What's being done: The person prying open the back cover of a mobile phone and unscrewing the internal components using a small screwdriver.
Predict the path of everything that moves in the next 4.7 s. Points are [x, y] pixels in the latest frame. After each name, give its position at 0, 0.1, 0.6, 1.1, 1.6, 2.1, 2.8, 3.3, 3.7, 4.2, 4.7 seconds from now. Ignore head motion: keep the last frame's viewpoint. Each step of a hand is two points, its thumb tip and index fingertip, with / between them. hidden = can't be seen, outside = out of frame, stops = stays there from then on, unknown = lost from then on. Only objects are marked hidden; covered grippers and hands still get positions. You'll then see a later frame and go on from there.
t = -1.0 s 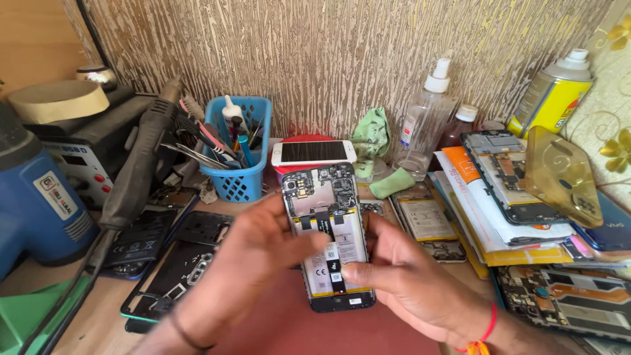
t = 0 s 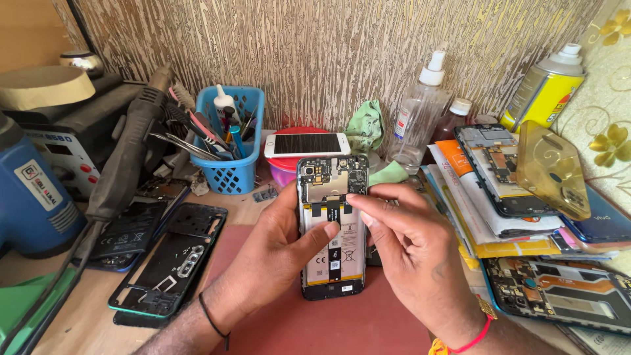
left hand: [335, 227]/[337, 189] [335, 228]/[337, 189] [340, 233]/[342, 191] [329, 242]/[334, 193] [327, 257]/[337, 198] [335, 250]/[339, 200] [338, 252]/[342, 195] [336, 241]/[345, 192] [338, 252]/[336, 198] [353, 310]/[310, 171] [353, 305]/[310, 172]
right hand: [369, 216]/[352, 196] [372, 215]/[354, 196] [375, 203]/[359, 198] [367, 229]/[363, 202] [362, 233]/[365, 204] [362, 231]/[371, 189] [368, 219]/[350, 203] [378, 213]/[358, 213] [386, 215]/[370, 194] [378, 221]/[368, 180] [377, 223]/[366, 186]

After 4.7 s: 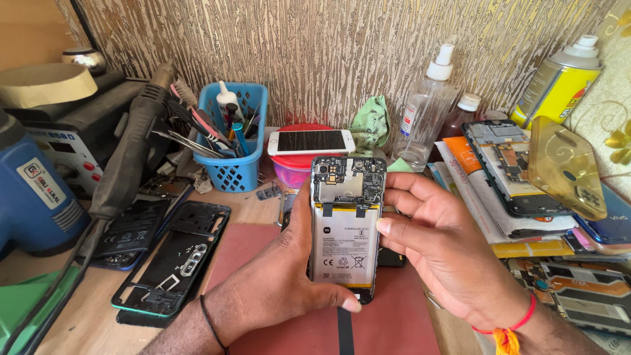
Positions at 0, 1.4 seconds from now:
left hand: [357, 307]/[312, 169] [345, 278]/[327, 191]

